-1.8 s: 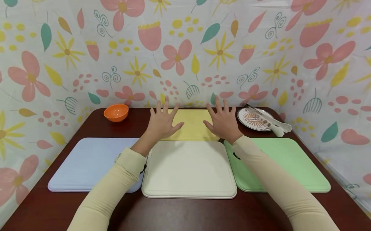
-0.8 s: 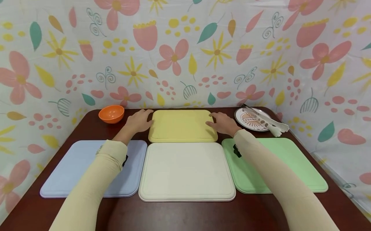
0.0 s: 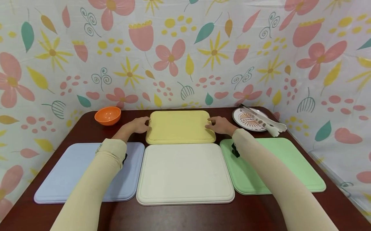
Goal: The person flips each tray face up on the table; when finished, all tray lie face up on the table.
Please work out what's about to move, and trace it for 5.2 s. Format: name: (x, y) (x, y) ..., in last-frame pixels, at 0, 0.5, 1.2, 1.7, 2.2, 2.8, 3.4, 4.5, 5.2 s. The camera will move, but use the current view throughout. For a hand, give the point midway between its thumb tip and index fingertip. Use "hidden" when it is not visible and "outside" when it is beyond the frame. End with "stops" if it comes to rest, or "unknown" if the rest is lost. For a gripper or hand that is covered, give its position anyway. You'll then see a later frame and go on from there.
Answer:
yellow tray: (180, 126) (180, 127) (180, 127) (181, 127) (180, 126) (180, 125) (181, 123) (181, 118) (182, 114)
left hand: (157, 123) (159, 122) (158, 125) (160, 125) (159, 123) (157, 119) (158, 114) (158, 99) (162, 89)

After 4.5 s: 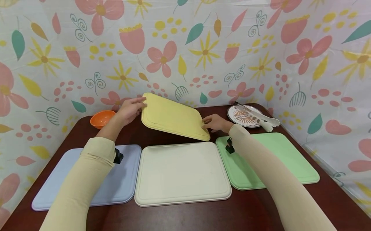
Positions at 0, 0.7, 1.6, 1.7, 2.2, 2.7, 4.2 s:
yellow tray: (174, 117) (175, 113) (175, 106) (176, 106) (181, 104) (186, 102) (194, 99)
left hand: (152, 101) (155, 90) (163, 77) (165, 75) (174, 70) (183, 65) (183, 71)
right hand: (207, 124) (205, 124) (201, 124) (202, 123) (210, 109) (209, 90) (196, 76)

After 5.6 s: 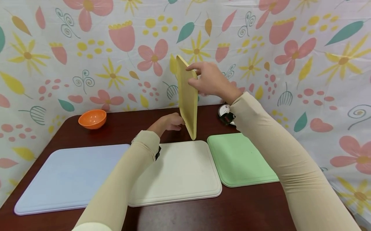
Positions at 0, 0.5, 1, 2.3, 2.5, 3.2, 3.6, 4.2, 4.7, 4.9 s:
yellow tray: (188, 97) (192, 97) (194, 97) (201, 99) (202, 100) (203, 100) (202, 100) (197, 101) (194, 104) (192, 106)
left hand: (190, 121) (190, 121) (189, 122) (185, 123) (184, 122) (179, 119) (174, 113) (167, 109) (164, 109) (163, 110)
right hand: (194, 75) (204, 73) (210, 74) (229, 77) (233, 79) (242, 86) (243, 90) (238, 96) (234, 101) (231, 101)

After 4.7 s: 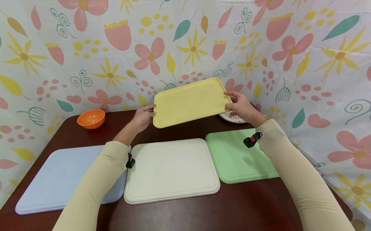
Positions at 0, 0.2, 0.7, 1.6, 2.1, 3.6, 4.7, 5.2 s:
yellow tray: (191, 103) (189, 105) (185, 108) (178, 114) (175, 115) (173, 120) stops
left hand: (162, 108) (160, 109) (155, 111) (151, 113) (149, 115) (149, 120) stops
right hand: (231, 99) (229, 99) (224, 101) (216, 111) (213, 112) (210, 118) (209, 119) (212, 116)

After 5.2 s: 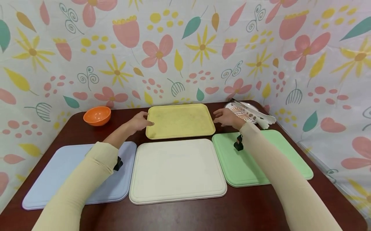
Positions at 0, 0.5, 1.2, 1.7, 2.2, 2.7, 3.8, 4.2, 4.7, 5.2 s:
white tray: (177, 170) (177, 170) (177, 170) (177, 170) (177, 170) (176, 169) (174, 168) (172, 166) (171, 163) (170, 160)
left hand: (157, 118) (153, 129) (147, 138) (149, 141) (151, 140) (150, 139) (145, 134) (141, 132) (143, 127) (145, 120)
right hand: (219, 117) (221, 121) (219, 143) (225, 166) (227, 179) (226, 182) (221, 184) (219, 182) (218, 179) (216, 174)

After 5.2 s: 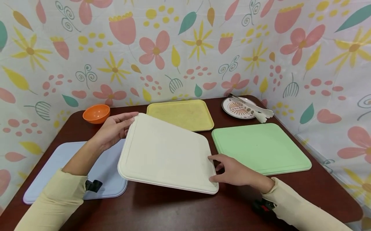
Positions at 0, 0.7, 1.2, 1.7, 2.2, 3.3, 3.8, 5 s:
white tray: (169, 155) (171, 149) (170, 147) (175, 142) (183, 139) (201, 136) (206, 134) (209, 135)
left hand: (143, 116) (148, 105) (151, 98) (160, 89) (171, 83) (197, 76) (207, 73) (210, 72)
right hand: (215, 167) (214, 162) (210, 160) (215, 144) (208, 123) (198, 109) (208, 108) (218, 109)

